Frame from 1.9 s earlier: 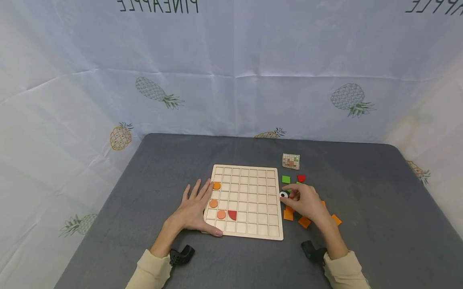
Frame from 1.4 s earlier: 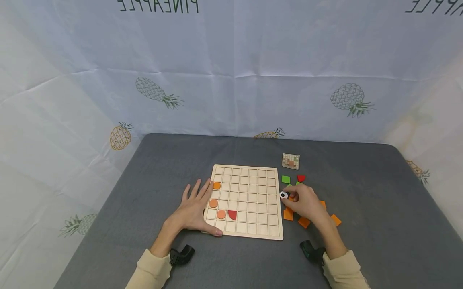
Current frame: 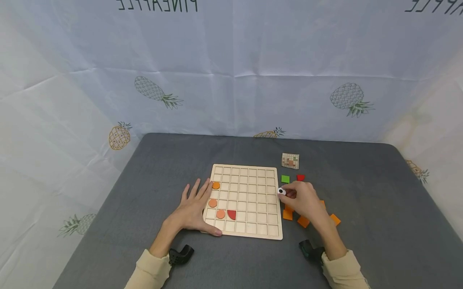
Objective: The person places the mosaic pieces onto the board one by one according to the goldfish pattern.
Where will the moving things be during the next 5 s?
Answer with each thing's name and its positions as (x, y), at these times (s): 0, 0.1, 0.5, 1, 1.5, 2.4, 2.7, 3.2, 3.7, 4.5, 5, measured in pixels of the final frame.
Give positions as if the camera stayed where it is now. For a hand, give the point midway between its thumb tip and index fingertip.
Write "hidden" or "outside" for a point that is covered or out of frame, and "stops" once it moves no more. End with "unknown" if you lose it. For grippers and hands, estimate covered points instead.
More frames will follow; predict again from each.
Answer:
round white eye piece: (281, 191) (279, 190) (268, 190) (249, 191) (234, 199) (232, 204) stops
right hand: (280, 196) (278, 195) (266, 194) (248, 196) (233, 204) (229, 209) (228, 209) (229, 209) (229, 209) (234, 203) (255, 198)

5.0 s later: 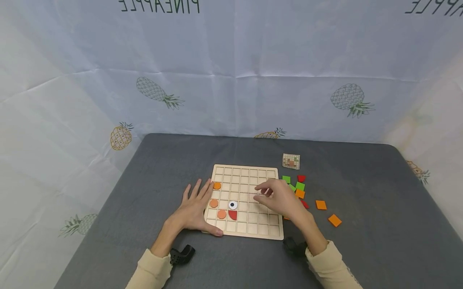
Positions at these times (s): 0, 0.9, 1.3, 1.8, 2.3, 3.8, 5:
orange square tile: hidden hidden (304, 221) (305, 221) (305, 220) (263, 198) (236, 195)
right hand: (256, 198) (296, 220) (302, 224) (303, 225) (303, 226) (260, 202) (234, 199)

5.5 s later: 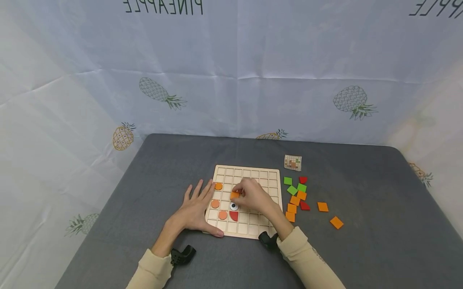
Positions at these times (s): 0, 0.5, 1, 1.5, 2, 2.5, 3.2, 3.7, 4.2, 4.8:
right hand: (231, 199) (232, 199) (232, 199) (234, 199) (244, 197) (269, 197) (302, 183) stops

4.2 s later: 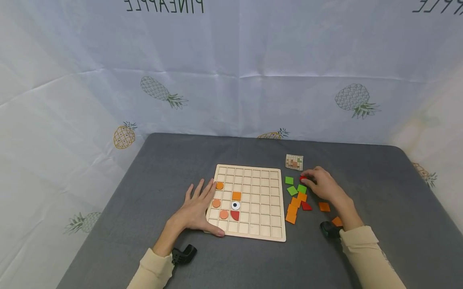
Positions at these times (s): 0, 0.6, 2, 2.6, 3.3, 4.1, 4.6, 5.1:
red quarter-circle tile: (304, 178) (303, 177) (294, 174) (267, 176) (242, 182) (238, 186) stops
right hand: (304, 182) (302, 182) (293, 179) (266, 179) (240, 185) (236, 189) stops

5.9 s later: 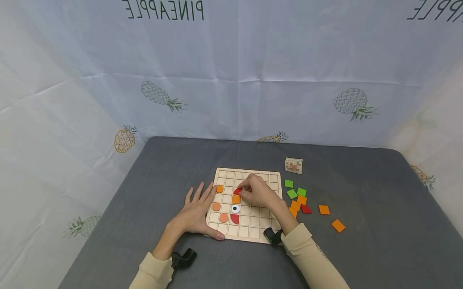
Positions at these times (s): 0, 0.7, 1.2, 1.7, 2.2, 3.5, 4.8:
orange square tile: (290, 221) (290, 221) (290, 221) (290, 221) (290, 221) (293, 225) (282, 209)
right hand: (238, 194) (239, 193) (249, 191) (273, 196) (284, 217) (291, 231) (279, 214)

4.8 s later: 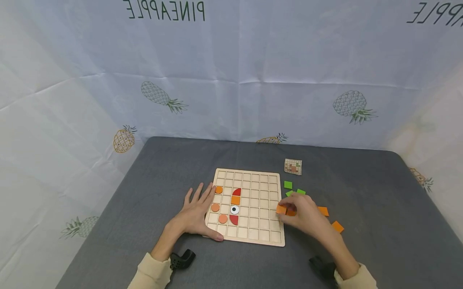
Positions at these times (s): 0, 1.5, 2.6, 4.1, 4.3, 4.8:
orange square tile: (281, 210) (246, 200) stops
right hand: (279, 215) (244, 204) (240, 205) (243, 204) stops

